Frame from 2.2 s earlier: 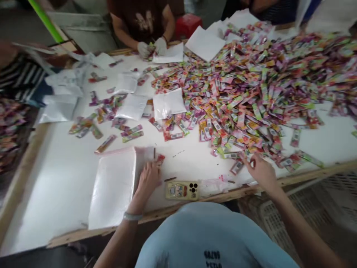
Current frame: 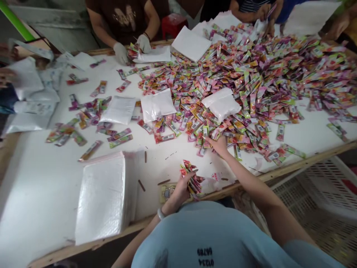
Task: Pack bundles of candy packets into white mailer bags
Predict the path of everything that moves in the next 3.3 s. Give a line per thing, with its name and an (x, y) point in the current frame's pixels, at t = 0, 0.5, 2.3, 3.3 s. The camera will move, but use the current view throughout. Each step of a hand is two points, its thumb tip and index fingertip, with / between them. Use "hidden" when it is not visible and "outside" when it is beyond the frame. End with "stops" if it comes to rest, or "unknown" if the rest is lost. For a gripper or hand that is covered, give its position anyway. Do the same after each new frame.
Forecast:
first bundle of colorful candy packets: (191, 178) (191, 175) (165, 171) (166, 173)
left hand: (198, 170)/(195, 176) (197, 166)/(195, 171) (176, 169)/(172, 171) (176, 170)/(173, 170)
right hand: (206, 137)/(209, 135) (222, 160)/(224, 151) (204, 165)/(205, 145) (200, 162)/(203, 157)

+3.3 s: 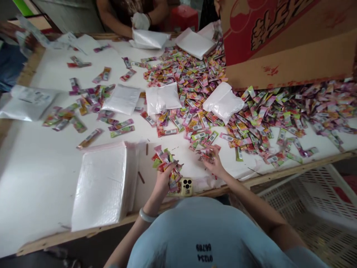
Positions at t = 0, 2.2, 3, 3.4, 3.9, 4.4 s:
first bundle of colorful candy packets: (168, 165) (165, 160) (141, 162) (142, 162) (151, 162) (161, 159)
left hand: (178, 163)/(174, 163) (175, 164)/(171, 161) (150, 164)/(147, 160) (150, 163)/(146, 158) (160, 163)/(158, 160) (172, 165)/(166, 161)
right hand: (202, 158)/(205, 153) (192, 154)/(199, 137) (194, 157)/(187, 152) (185, 169)/(176, 162) (203, 142)/(194, 138) (217, 141)/(221, 141)

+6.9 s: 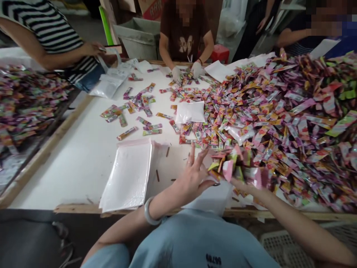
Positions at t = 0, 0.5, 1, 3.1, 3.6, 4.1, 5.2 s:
first bundle of colorful candy packets: hidden (232, 156) (217, 161) hidden hidden (213, 164) hidden
white bubble mailer bag: hidden (219, 190) (204, 209) (214, 154) (238, 159) (216, 161) (218, 189)
left hand: (212, 181)/(214, 177) (230, 192)/(207, 154) (204, 174)/(210, 170) unknown

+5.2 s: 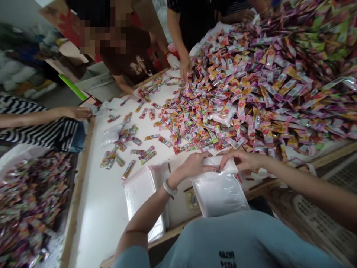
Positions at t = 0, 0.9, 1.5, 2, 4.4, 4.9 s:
white bubble mailer bag: (219, 188) (119, 151) (119, 151) hidden hidden hidden
filled white mailer bag: (223, 115) (223, 115) (205, 137) (124, 134) hidden hidden
second bundle of colorful candy packets: hidden hidden hidden hidden (188, 185) (177, 202)
left hand: (219, 169)/(216, 160) (165, 141)/(163, 137) (201, 135)/(204, 135) (177, 154)/(177, 150) (183, 177)/(192, 175) (179, 194)/(180, 194)
right hand: (230, 171)/(221, 170) (199, 158)/(195, 149) (213, 157)/(215, 158) (239, 152)/(252, 138) (205, 183)/(197, 182) (207, 166)/(204, 170)

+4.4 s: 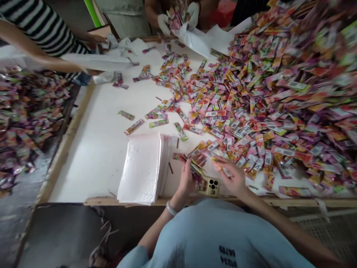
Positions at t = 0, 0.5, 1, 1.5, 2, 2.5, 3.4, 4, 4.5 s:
second bundle of colorful candy packets: (194, 167) (177, 178) (182, 175) (184, 185) (179, 178) (185, 179) (196, 181) (196, 174) (195, 186)
left hand: (194, 157)/(200, 158) (183, 171)/(180, 171) (189, 172)/(184, 161) (192, 185)/(190, 176) (184, 174)/(183, 170) unknown
right hand: (216, 172)/(209, 169) (215, 156)/(210, 158) (211, 151)/(208, 149) (200, 153)/(193, 151) (178, 136)/(178, 129) (194, 156)/(192, 148) (213, 140)/(211, 138) (242, 124)/(253, 119) (238, 148)/(238, 135)

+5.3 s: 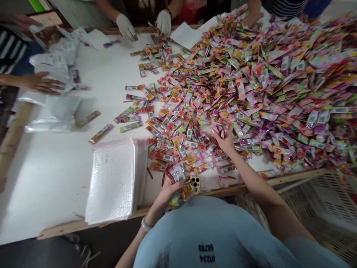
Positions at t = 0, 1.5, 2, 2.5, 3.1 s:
second bundle of colorful candy packets: (179, 182) (190, 170) (186, 174) (181, 179) (181, 175)
left hand: (187, 183)/(183, 175) (198, 171)/(192, 164) unknown
right hand: (214, 132)/(215, 126) (197, 166)/(194, 159) (218, 175)/(209, 161) (229, 148)/(223, 141) (224, 138)/(222, 135)

